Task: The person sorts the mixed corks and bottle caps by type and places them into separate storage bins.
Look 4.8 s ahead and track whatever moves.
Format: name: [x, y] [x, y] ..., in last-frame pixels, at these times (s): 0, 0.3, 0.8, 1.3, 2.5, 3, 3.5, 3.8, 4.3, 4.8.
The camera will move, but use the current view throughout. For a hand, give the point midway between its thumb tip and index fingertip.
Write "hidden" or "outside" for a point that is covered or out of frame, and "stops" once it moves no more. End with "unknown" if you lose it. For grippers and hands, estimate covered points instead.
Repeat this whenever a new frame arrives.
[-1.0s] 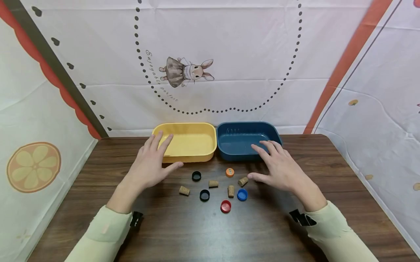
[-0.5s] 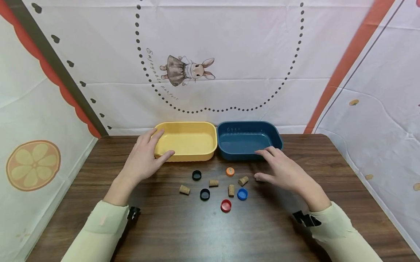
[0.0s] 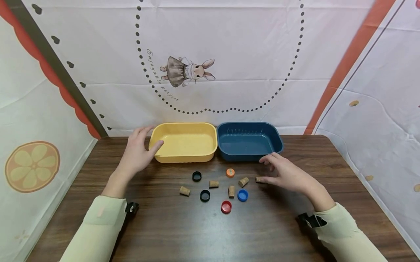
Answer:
tan cork: [259, 179] [259, 179] [259, 179] [259, 179] [261, 179] [260, 179] [258, 173] [256, 165] [250, 147] [240, 138]
left hand: [155, 134] [149, 130] [147, 128] [149, 132] stops
right hand: [258, 172] [258, 173] [260, 176] [259, 180] [260, 181] [259, 180] [258, 175] [256, 167] [249, 150] [239, 140]

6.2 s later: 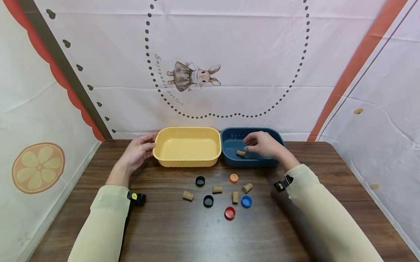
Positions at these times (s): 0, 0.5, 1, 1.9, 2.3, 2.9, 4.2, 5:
tan cork: [247, 188] [247, 188] [247, 188] [247, 188] [247, 188] [247, 187] [254, 166] [253, 150]
right hand: [242, 146] [243, 150] [247, 162] [246, 182] [246, 187] [245, 189] [252, 167] [250, 152]

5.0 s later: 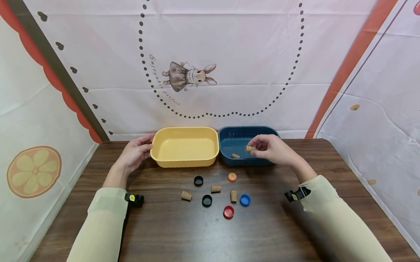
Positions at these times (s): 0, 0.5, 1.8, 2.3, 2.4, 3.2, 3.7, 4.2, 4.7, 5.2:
right hand: [247, 151] [245, 147] [244, 145] [247, 151] [247, 154] [246, 177] [244, 192] [243, 199] stops

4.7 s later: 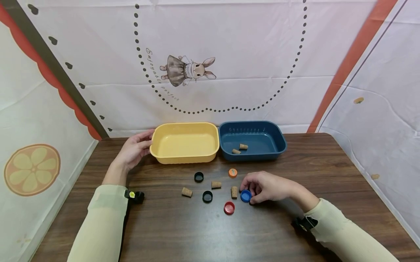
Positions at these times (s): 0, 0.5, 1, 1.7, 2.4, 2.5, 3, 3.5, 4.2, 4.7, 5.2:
blue bottle cap: [245, 196] [246, 196] [246, 188] [236, 168] [218, 148] [216, 146] [206, 140] [201, 138] [200, 147] stops
right hand: [244, 198] [244, 197] [244, 190] [233, 169] [215, 149] [213, 147] [203, 141] [197, 139] [203, 140] [209, 146] [218, 157]

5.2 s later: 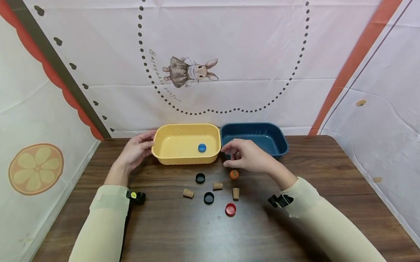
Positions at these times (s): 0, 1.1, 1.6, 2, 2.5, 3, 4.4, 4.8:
tan cork: [236, 194] [236, 194] [236, 194] [236, 193] [236, 193] [239, 187] [252, 154] [256, 145]
right hand: [220, 158] [233, 186] [235, 193] [235, 195] [235, 195] [238, 189] [252, 156] [255, 147]

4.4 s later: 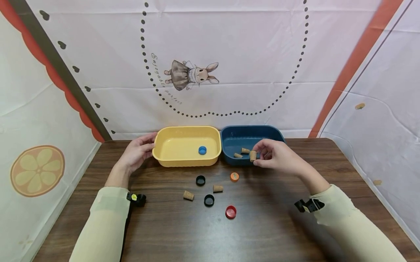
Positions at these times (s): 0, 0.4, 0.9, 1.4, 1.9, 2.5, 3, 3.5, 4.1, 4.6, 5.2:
tan cork: [253, 156] [257, 147] [257, 141] [255, 139] [252, 148] stops
right hand: [252, 158] [256, 150] [256, 143] [254, 140] [254, 140] [254, 141] [252, 144] [249, 151] [242, 168] [234, 186] [228, 205]

